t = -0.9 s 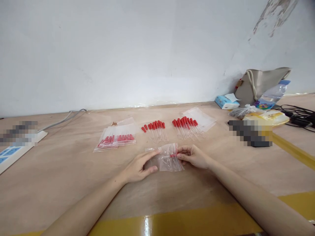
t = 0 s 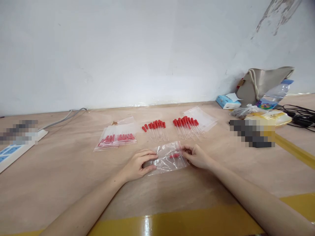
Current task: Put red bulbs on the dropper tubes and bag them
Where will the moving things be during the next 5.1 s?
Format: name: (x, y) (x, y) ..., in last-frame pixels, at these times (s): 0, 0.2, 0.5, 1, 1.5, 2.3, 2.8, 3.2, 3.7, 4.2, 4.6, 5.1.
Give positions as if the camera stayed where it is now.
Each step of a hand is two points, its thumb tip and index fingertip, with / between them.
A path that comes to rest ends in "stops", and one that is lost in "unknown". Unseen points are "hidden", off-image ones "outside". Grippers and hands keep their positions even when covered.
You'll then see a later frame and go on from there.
red-bulb dropper: hidden hidden hidden (192, 126) (189, 122) (188, 141) (180, 147) (170, 153) (165, 152) stops
red-bulb dropper: hidden hidden hidden hidden hidden hidden hidden hidden hidden (189, 125) (189, 121) (191, 139)
right hand: (179, 154)/(177, 155) (182, 153)/(180, 154) (183, 153)/(179, 154) (189, 125)/(189, 123) (187, 123)/(189, 117) (188, 139)/(193, 132) (184, 147)/(185, 145) (179, 151)/(174, 152) (181, 147)/(179, 148) (185, 126)/(185, 123) (187, 124)/(191, 115) (190, 137)/(196, 132)

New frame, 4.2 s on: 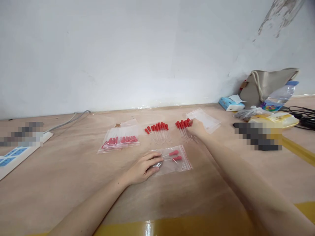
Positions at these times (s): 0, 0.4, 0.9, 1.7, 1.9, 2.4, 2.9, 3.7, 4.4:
red-bulb dropper: (192, 127) (192, 124) (195, 142) (177, 154) (172, 156) (169, 156) stops
red-bulb dropper: hidden hidden hidden hidden hidden (194, 129) (193, 123) (195, 146) (182, 152)
right hand: (188, 128)/(188, 125) (190, 126)/(194, 117) (193, 139)/(199, 134) (183, 154)/(183, 153) (182, 156)/(179, 152) (192, 127)/(192, 127) (192, 124)/(195, 118) (193, 143)/(198, 136) (189, 149)/(187, 147)

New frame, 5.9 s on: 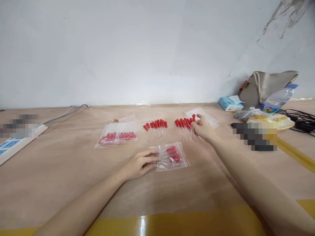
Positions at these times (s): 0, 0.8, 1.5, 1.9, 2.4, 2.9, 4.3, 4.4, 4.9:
clear zip bag: (168, 157) (169, 156) (169, 156) (169, 157) (169, 158) (173, 156) (129, 131) stops
clear zip bag: hidden hidden hidden hidden hidden hidden hidden (121, 105) (159, 157)
red-bulb dropper: (193, 124) (194, 147) (180, 155) (169, 159) hidden hidden hidden hidden hidden
left hand: (156, 165)/(161, 161) (155, 164)/(164, 158) (155, 164)/(164, 157) (154, 164)/(163, 157) (158, 156)/(165, 149) (180, 157)/(182, 146) unknown
right hand: (192, 125)/(196, 116) (191, 145)/(196, 138) (184, 157)/(180, 153) (184, 153)/(183, 146) (182, 152)/(184, 152) (186, 152)/(188, 152) (185, 154)/(186, 156) (185, 154)/(186, 156) (189, 149)/(190, 150)

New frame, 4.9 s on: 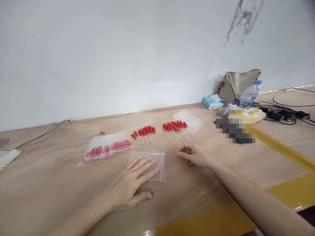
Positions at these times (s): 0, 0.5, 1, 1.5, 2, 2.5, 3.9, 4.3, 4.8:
clear zip bag: (148, 167) (148, 162) (147, 163) (150, 163) (153, 163) hidden (157, 165) stops
red-bulb dropper: hidden (185, 132) (185, 135) (184, 145) (188, 138) (183, 148) (163, 162) (160, 162) (159, 171)
left hand: (151, 200)/(160, 173) (153, 187)/(154, 165) (151, 183)/(152, 167) (149, 185)/(154, 168) (149, 185)/(154, 169) unknown
right hand: (178, 153)/(180, 154) (185, 141)/(189, 141) (187, 135)/(187, 138) (187, 132)/(188, 137) (190, 139)/(187, 138) (181, 146)/(185, 150) (169, 161)/(168, 162) (170, 158)/(170, 158) (181, 138)/(180, 138)

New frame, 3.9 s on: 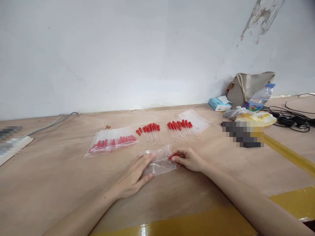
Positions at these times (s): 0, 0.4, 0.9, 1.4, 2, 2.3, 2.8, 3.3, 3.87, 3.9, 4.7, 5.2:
red-bulb dropper: (167, 159) (164, 158) (162, 166) stops
red-bulb dropper: hidden hidden hidden (188, 129) (188, 125) (186, 144) (173, 154) (163, 165) (161, 162) stops
red-bulb dropper: hidden hidden hidden hidden hidden hidden hidden hidden (188, 130) (188, 129) (186, 144) (166, 157)
left hand: (150, 173)/(154, 154) (148, 171)/(153, 157) (148, 173)/(155, 165) (149, 173)/(155, 166) (149, 173)/(155, 165) (149, 172)/(155, 165) (149, 172)/(156, 160) (148, 174)/(156, 160) (148, 174)/(157, 166) (148, 174)/(157, 166) (148, 172)/(157, 163) (149, 173)/(155, 158)
right hand: (173, 158)/(171, 159) (174, 155)/(173, 156) (185, 137)/(185, 137) (187, 129)/(187, 126) (188, 125)/(187, 123) (184, 139)/(191, 128) (180, 148)/(179, 148) (174, 163)/(171, 165) (185, 132)/(185, 130) (185, 132)/(185, 131) (186, 141)/(192, 139) (175, 158)/(169, 155)

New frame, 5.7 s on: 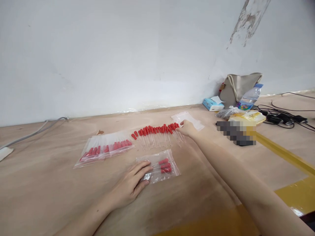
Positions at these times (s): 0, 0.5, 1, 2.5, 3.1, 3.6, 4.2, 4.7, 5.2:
red-bulb dropper: (183, 129) (184, 122) (182, 145) (154, 159) stops
red-bulb dropper: hidden hidden (181, 132) (181, 132) (183, 124) (182, 146) (178, 151) (171, 159) (158, 165)
right hand: (178, 129)/(180, 126) (181, 124)/(182, 118) (180, 145)/(189, 137) (183, 132)/(182, 131) (181, 126)/(184, 119) (180, 144)/(187, 137) (179, 149)/(182, 144) (176, 160)/(174, 157) (173, 153)/(172, 148)

